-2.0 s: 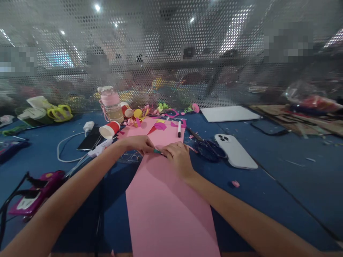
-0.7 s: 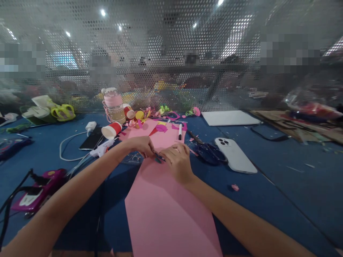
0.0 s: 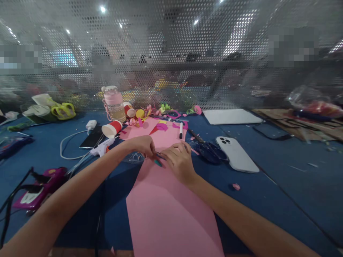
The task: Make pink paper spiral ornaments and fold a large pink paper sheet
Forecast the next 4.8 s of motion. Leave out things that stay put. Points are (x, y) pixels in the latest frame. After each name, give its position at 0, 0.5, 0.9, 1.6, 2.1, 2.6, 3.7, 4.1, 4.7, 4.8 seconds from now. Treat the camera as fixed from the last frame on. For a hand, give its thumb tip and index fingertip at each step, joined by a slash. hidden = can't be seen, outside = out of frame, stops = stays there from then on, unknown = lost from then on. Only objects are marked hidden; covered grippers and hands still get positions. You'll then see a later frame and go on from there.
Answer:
large pink octagonal paper sheet: (169, 198) (170, 198) (170, 199) (170, 199) (171, 199) (174, 200) (182, 203) stops
left hand: (153, 160)/(152, 159) (153, 158)/(154, 159) (153, 158)/(154, 159) (151, 161)/(151, 159) (152, 162)/(151, 159) (155, 162)/(156, 159) (157, 163)/(160, 159) (157, 164)/(160, 158) (159, 163)/(161, 157) (159, 162)/(161, 159)

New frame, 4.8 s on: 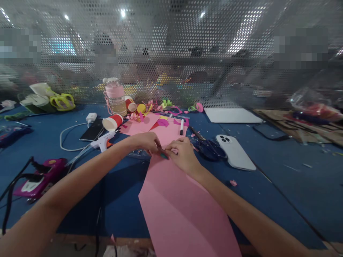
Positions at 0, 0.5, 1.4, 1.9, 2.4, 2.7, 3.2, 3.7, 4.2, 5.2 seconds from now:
large pink octagonal paper sheet: (181, 194) (178, 193) (178, 193) (174, 187) (165, 167) (170, 140) (173, 161) (173, 162) (170, 139) (164, 146)
left hand: (159, 156)/(161, 153) (155, 154)/(162, 152) (157, 157)/(161, 149) (156, 155)/(162, 145) (153, 137)/(152, 128) (148, 126)/(146, 116) (158, 146)/(153, 133) (159, 156)/(158, 133) (157, 127)/(151, 125) (153, 130)/(149, 124)
right hand: (165, 150)/(163, 154) (166, 151)/(163, 155) (167, 151)/(163, 154) (170, 140)/(175, 150) (194, 126)/(193, 138) (206, 121)/(200, 134) (188, 127)/(190, 139) (215, 114)/(207, 128) (217, 115)/(209, 128) (207, 121)/(202, 129)

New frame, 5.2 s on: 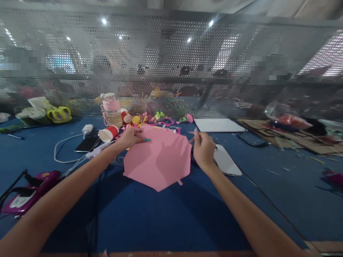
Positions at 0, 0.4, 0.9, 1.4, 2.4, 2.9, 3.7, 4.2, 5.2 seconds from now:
large pink octagonal paper sheet: (159, 156) (142, 125) (152, 119) (153, 133) (129, 130) (123, 127) (118, 125) (117, 124) (127, 132)
blue-handled scissors: (191, 145) (191, 145) (191, 145) (191, 145) (191, 145) (175, 144) (170, 159) (172, 158) (176, 155)
left hand: (148, 141)/(145, 135) (128, 116)/(125, 104) (140, 122)/(138, 108) (136, 134)/(134, 128) (127, 142)/(124, 137) (121, 139)/(120, 135) (118, 137)/(115, 131) (120, 140)/(117, 133) (138, 150)/(141, 148)
right hand: (196, 132)/(192, 139) (184, 146)/(181, 143) (178, 138)/(175, 135) (177, 142)/(178, 129) (190, 149)/(194, 152) (172, 143)/(171, 147) (163, 150)/(161, 161) (162, 149)/(164, 160) (167, 148)/(170, 159)

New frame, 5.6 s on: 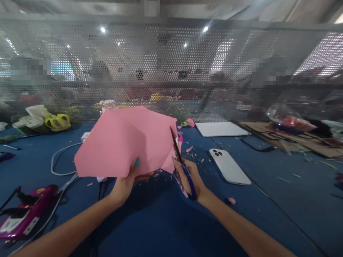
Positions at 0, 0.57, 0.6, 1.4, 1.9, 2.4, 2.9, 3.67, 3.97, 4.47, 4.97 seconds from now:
large pink octagonal paper sheet: (129, 141) (132, 144) (132, 144) (135, 145) (136, 146) (133, 142) (118, 143) (158, 171) (158, 174) (158, 181) (154, 187)
blue-handled scissors: (181, 164) (184, 162) (184, 162) (186, 161) (187, 160) (194, 157) (199, 154) (210, 160) stops
left hand: (141, 162)/(141, 155) (146, 165)/(150, 162) (146, 165)/(150, 163) (149, 167)/(154, 168) (149, 167)/(155, 171) (144, 163)/(144, 159) (139, 158)/(140, 156) (164, 205)/(193, 224) (162, 209)/(170, 187) (167, 219)/(167, 184) (174, 199)/(172, 166)
right hand: (170, 160)/(178, 171) (173, 157)/(180, 169) (173, 157)/(180, 169) (177, 156)/(180, 166) (179, 155)/(182, 167) unknown

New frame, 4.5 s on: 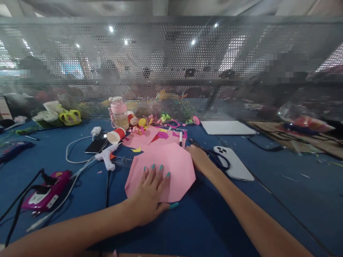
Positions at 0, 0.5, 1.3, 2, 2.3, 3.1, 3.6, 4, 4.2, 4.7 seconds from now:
large pink octagonal paper sheet: (161, 172) (157, 177) (157, 185) (156, 186) (156, 186) (157, 186) (157, 187) (159, 190) (160, 190) (165, 178)
left hand: (168, 205)/(169, 175) (175, 187)/(175, 159) (165, 166)/(157, 150) (161, 165)/(158, 152) (161, 165)/(155, 151) (161, 164)/(155, 152) (161, 164)/(155, 151) (163, 168)/(152, 144) (161, 168)/(153, 146) (160, 149)/(143, 148)
right hand: (186, 153)/(183, 154) (182, 152)/(187, 151) (188, 151)/(188, 150) (182, 151)/(182, 153) (179, 149)/(182, 148) (176, 152)/(177, 150) (175, 152)/(176, 153) (180, 150)/(177, 150) (181, 147)/(179, 150) (187, 140)/(186, 146)

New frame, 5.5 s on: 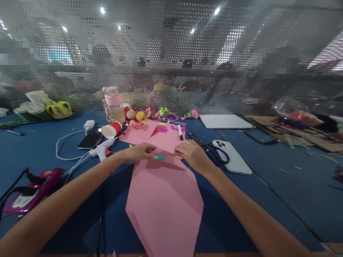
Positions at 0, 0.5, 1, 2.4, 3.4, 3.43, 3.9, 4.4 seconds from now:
left hand: (160, 161)/(153, 158) (154, 155)/(160, 157) (161, 156)/(161, 153) (155, 146)/(153, 156) (157, 156)/(161, 148) (157, 156)/(161, 148) (162, 150)/(161, 150) (160, 156)/(162, 150)
right hand: (172, 152)/(175, 155) (170, 150)/(174, 153) (174, 142)/(177, 149) (164, 144)/(162, 149) (167, 143)/(168, 148) (167, 143)/(168, 148) (165, 145)/(165, 149) (164, 143)/(165, 150)

